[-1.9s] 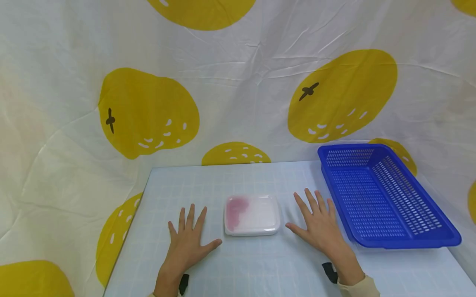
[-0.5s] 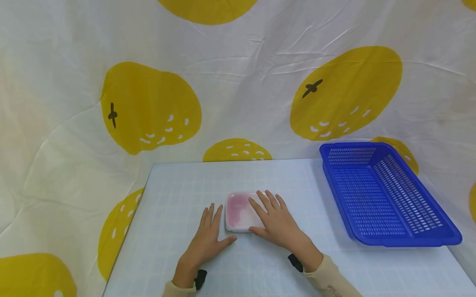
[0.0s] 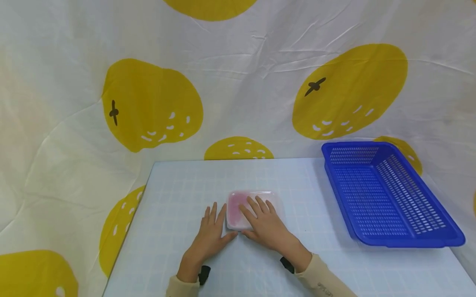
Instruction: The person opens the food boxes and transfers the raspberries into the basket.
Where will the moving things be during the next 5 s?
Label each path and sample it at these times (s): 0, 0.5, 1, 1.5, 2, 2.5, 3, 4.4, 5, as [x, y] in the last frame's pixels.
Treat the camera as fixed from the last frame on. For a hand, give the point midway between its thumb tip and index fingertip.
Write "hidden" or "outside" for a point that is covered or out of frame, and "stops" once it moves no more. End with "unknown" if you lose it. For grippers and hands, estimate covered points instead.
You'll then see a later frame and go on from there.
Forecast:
translucent plastic lid: [254, 210] [254, 209] [254, 209] [254, 209] [254, 206] [255, 204] [256, 198] [294, 189] [293, 188]

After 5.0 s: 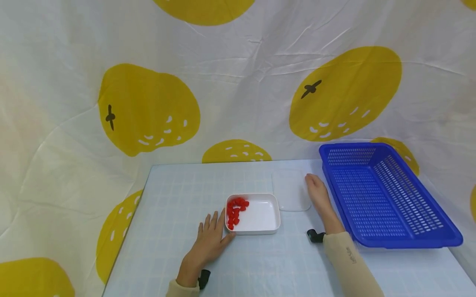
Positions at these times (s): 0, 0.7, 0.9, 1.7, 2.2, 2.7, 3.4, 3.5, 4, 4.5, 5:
red raspberry: hidden hidden hidden hidden hidden hidden [237, 222] [237, 222] [236, 222] [238, 216] [243, 210]
right hand: [309, 176] [296, 178] [288, 178] [255, 193] [241, 207] [235, 219] [235, 226] [235, 226] [235, 225] [237, 219] [243, 211]

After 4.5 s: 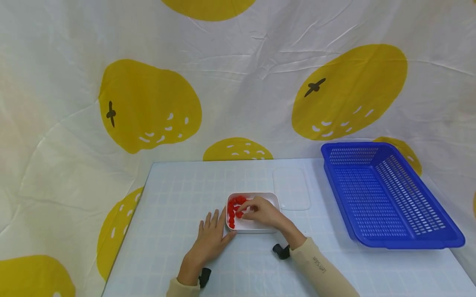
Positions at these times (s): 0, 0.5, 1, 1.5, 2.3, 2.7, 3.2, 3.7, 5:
red raspberry: [239, 214] [244, 209] [254, 201] [271, 189] [337, 155] [347, 158] [348, 161] [364, 176] [364, 176]
right hand: [238, 217] [244, 210] [254, 202] [272, 190] [340, 156] [348, 158] [349, 161] [350, 157] [269, 181]

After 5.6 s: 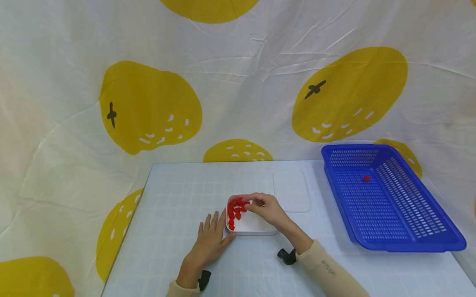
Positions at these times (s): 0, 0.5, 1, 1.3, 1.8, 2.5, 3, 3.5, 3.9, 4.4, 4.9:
red raspberry: [232, 227] [232, 227] [232, 228] [234, 228] [234, 228] [235, 228] [236, 221] [241, 209] [250, 199] [272, 184] [307, 170]
right hand: [245, 205] [237, 216] [231, 230] [233, 231] [233, 231] [234, 232] [236, 223] [242, 210] [250, 200] [273, 185] [311, 171]

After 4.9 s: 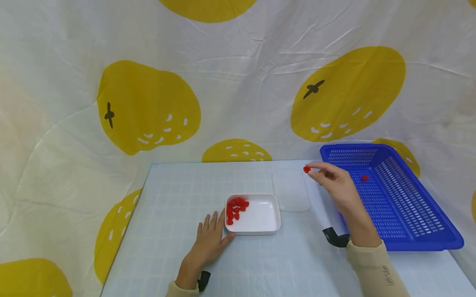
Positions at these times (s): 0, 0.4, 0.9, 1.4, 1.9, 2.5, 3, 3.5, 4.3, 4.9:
red raspberry: [306, 169] [339, 158] [342, 159] hidden hidden hidden hidden hidden hidden hidden
right hand: [310, 170] [342, 158] [347, 160] [344, 159] [322, 148] [279, 171] [251, 191] [239, 208] [237, 218] [237, 221]

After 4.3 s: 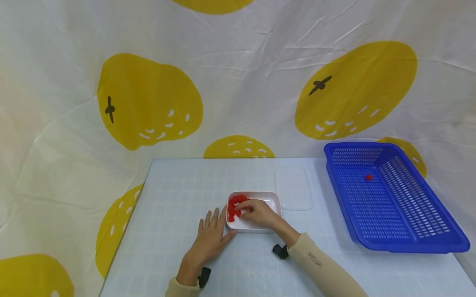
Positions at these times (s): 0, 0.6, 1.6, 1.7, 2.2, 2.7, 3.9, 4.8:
red raspberry: [238, 213] [239, 215] [240, 208] [242, 206] [254, 195] [276, 185] [347, 159] hidden
right hand: [238, 216] [238, 218] [241, 209] [242, 207] [254, 197] [276, 187] [348, 160] [350, 158]

